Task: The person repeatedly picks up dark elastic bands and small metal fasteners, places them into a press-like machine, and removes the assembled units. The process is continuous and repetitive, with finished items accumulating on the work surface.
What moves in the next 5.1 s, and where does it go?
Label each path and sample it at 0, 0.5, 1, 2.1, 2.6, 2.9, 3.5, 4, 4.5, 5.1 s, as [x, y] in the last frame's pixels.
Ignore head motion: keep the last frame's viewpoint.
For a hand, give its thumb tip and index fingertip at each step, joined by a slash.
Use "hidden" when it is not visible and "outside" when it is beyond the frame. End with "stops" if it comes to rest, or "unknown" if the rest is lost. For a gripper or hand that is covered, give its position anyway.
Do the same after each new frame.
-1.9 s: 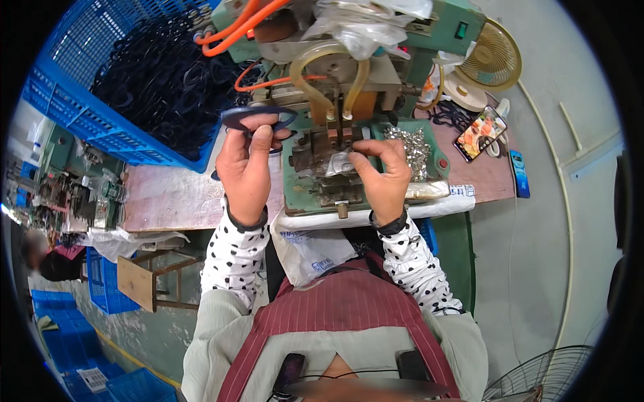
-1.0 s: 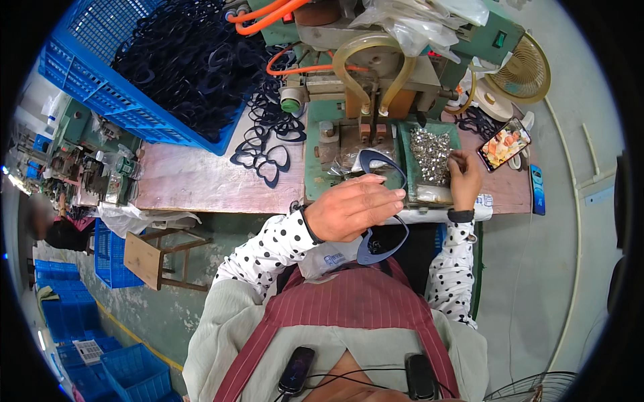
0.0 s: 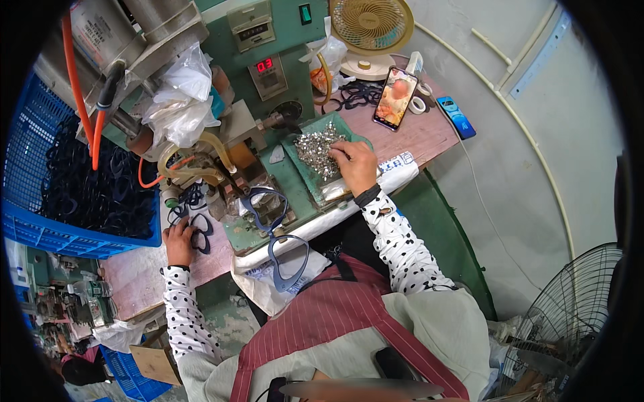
navy heart-shaped glasses frame: [180, 214] [177, 221] [203, 227] [187, 231] [267, 234] [273, 236] [273, 237] [273, 237] [273, 237] hidden
navy heart-shaped glasses frame: [201, 233] [201, 233] [201, 233] [201, 233] [201, 233] [201, 233] [186, 231] [228, 236] [249, 225] [279, 232]
left hand: [189, 239]/[194, 229] [183, 233]/[178, 227] [202, 223]/[196, 211] [206, 214]/[201, 198] [287, 236]/[289, 220] [284, 238]/[290, 220] [192, 244]/[188, 245] [217, 231]/[216, 224] [286, 240]/[280, 223] [290, 237]/[295, 221]
right hand: [333, 150]/[335, 148] [313, 155]/[307, 149] [257, 188]/[263, 159] [252, 185]/[262, 152] [346, 149]/[350, 138] [335, 155]/[340, 151] [335, 150]/[338, 147] [301, 158]/[297, 152] [259, 186]/[261, 163] [333, 142]/[337, 128]

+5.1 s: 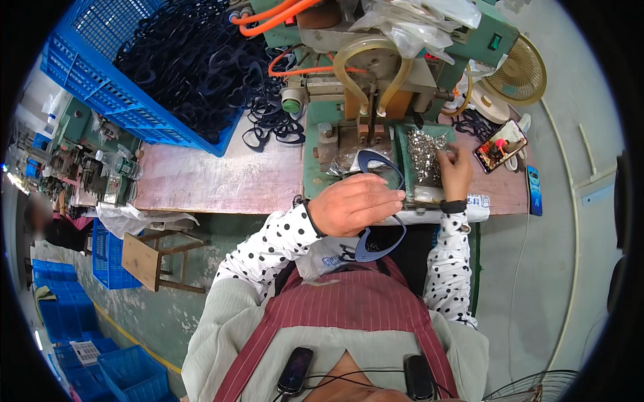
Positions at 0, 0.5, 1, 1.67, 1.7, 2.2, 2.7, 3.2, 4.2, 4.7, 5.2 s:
navy heart-shaped glasses frame: hidden hidden hidden [260, 119] [260, 119] [295, 176] [382, 204] [381, 204] [379, 203] [379, 203] hidden
navy heart-shaped glasses frame: hidden hidden hidden hidden hidden hidden hidden hidden [251, 118] [298, 167] [380, 205]
bunch of navy glasses frames: hidden hidden [266, 92] [270, 143] [269, 144] [263, 143] stops
left hand: [380, 215]/[399, 204] [370, 216]/[381, 195] [268, 104]/[273, 96] [265, 130]/[269, 123] [264, 127]/[267, 120] [299, 162]/[305, 145] [382, 218]/[397, 200] [376, 219]/[393, 204] [251, 124]/[250, 128] [294, 161]/[295, 150] [379, 217]/[396, 204]
right hand: [440, 153]/[448, 143] [437, 160]/[439, 158] [446, 161]/[448, 159] [421, 155]/[421, 147] [414, 155]/[414, 146] [372, 148]/[388, 126] [440, 157]/[446, 149] [435, 160]/[437, 158] [431, 157]/[434, 151] [375, 152]/[387, 132] [426, 147]/[439, 131]

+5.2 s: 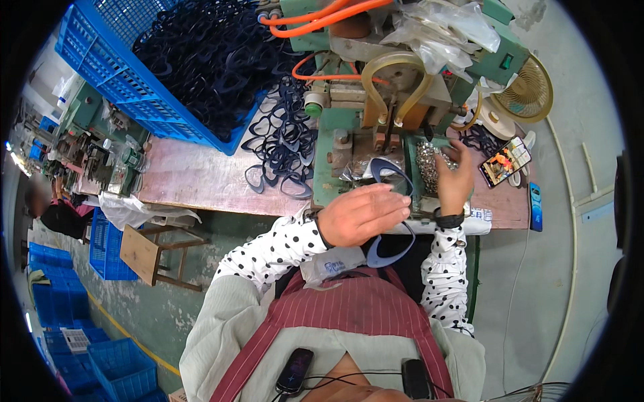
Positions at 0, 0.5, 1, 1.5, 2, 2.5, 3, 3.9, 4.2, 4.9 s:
navy heart-shaped glasses frame: hidden hidden [271, 106] [264, 107] [336, 197] [344, 195] [317, 132] [386, 210] stops
left hand: [388, 224]/[405, 212] [387, 225]/[405, 210] [287, 104]/[277, 102] [267, 112]/[268, 117] [329, 181]/[337, 179] [335, 180]/[345, 175] [318, 132]/[326, 125] [385, 193]/[395, 189] [384, 195]/[395, 191] [295, 122]/[295, 121]
right hand: [434, 159]/[448, 145] [437, 173]/[441, 173] [446, 170]/[447, 168] [438, 169]/[438, 163] [389, 170]/[405, 149] [380, 158]/[401, 135] [381, 158]/[405, 134] [450, 175]/[457, 167] [440, 178]/[445, 172] [450, 172]/[453, 169]

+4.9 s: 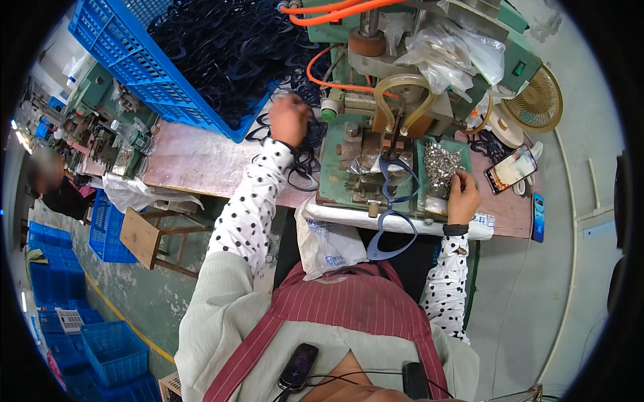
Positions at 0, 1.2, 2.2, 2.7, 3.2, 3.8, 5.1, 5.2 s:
navy heart-shaped glasses frame: hidden [357, 210] [394, 207] [394, 208] [394, 208] hidden hidden hidden
navy heart-shaped glasses frame: hidden hidden hidden hidden [296, 171] [324, 169] [391, 208] [391, 208]
left hand: [305, 114]/[305, 112] [370, 187]/[389, 189] [379, 197]/[396, 202] [295, 160]/[299, 156] [295, 165]/[298, 158] [331, 163]/[337, 146] [294, 172]/[291, 158] [287, 173]/[284, 163]
right hand: [456, 175]/[459, 172] [397, 153]/[415, 134] [444, 175]/[449, 175] [454, 171]/[455, 169] [439, 162]/[439, 154] [392, 154]/[415, 131] [451, 173]/[454, 171] [452, 173]/[456, 171]

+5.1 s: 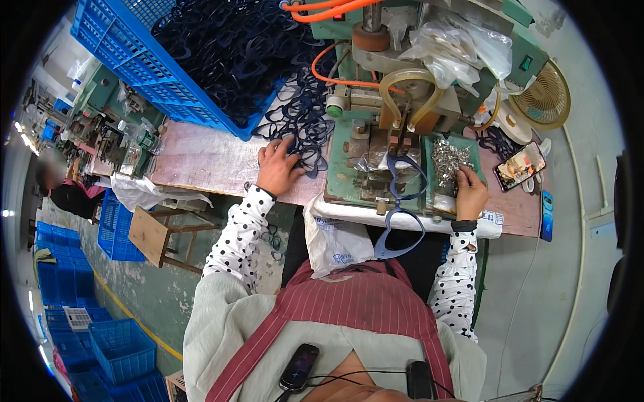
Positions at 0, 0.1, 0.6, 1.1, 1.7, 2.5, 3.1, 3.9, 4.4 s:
navy heart-shaped glasses frame: hidden hidden [310, 147] [311, 148] [401, 207] [388, 207] [388, 207] hidden hidden
navy heart-shaped glasses frame: hidden hidden hidden hidden hidden [310, 137] [351, 174] [391, 223] [402, 205]
left hand: [303, 170]/[300, 156] [295, 171]/[293, 161] [315, 142]/[308, 149] [318, 141]/[314, 139] [404, 225]/[418, 203] [319, 151]/[314, 140] [334, 168]/[346, 150] [390, 227]/[411, 220] [395, 216]/[421, 209]
right hand: [460, 171]/[463, 168] [461, 171]/[465, 168] [459, 169]/[460, 166] [408, 155]/[419, 138] [460, 165]/[471, 157] [458, 168]/[462, 166] [444, 158]/[443, 151] [396, 151]/[416, 133] [463, 176]/[470, 168]

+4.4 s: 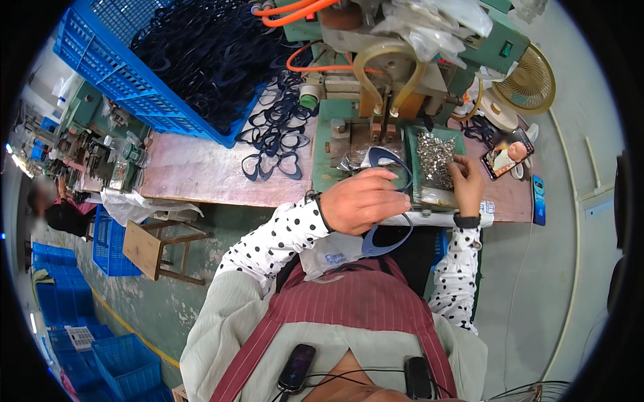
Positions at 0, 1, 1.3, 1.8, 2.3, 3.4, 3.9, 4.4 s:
navy heart-shaped glasses frame: hidden hidden [257, 126] [265, 139] [389, 207] [383, 204] stops
navy heart-shaped glasses frame: hidden hidden hidden [265, 139] [383, 214] [360, 218] [352, 210] [369, 214]
left hand: [382, 212]/[407, 203] [273, 127]/[268, 119] [258, 117]/[257, 112] [255, 125]/[258, 110] [386, 220]/[404, 214] [348, 205]/[374, 216] [347, 211]/[366, 227] [370, 212]/[388, 223]
right hand: [449, 166]/[456, 158] [448, 160]/[449, 155] [440, 159]/[440, 155] [388, 155]/[398, 136] [420, 143]/[433, 128] [443, 159]/[444, 157] [442, 152]/[443, 149] [392, 153]/[395, 143]

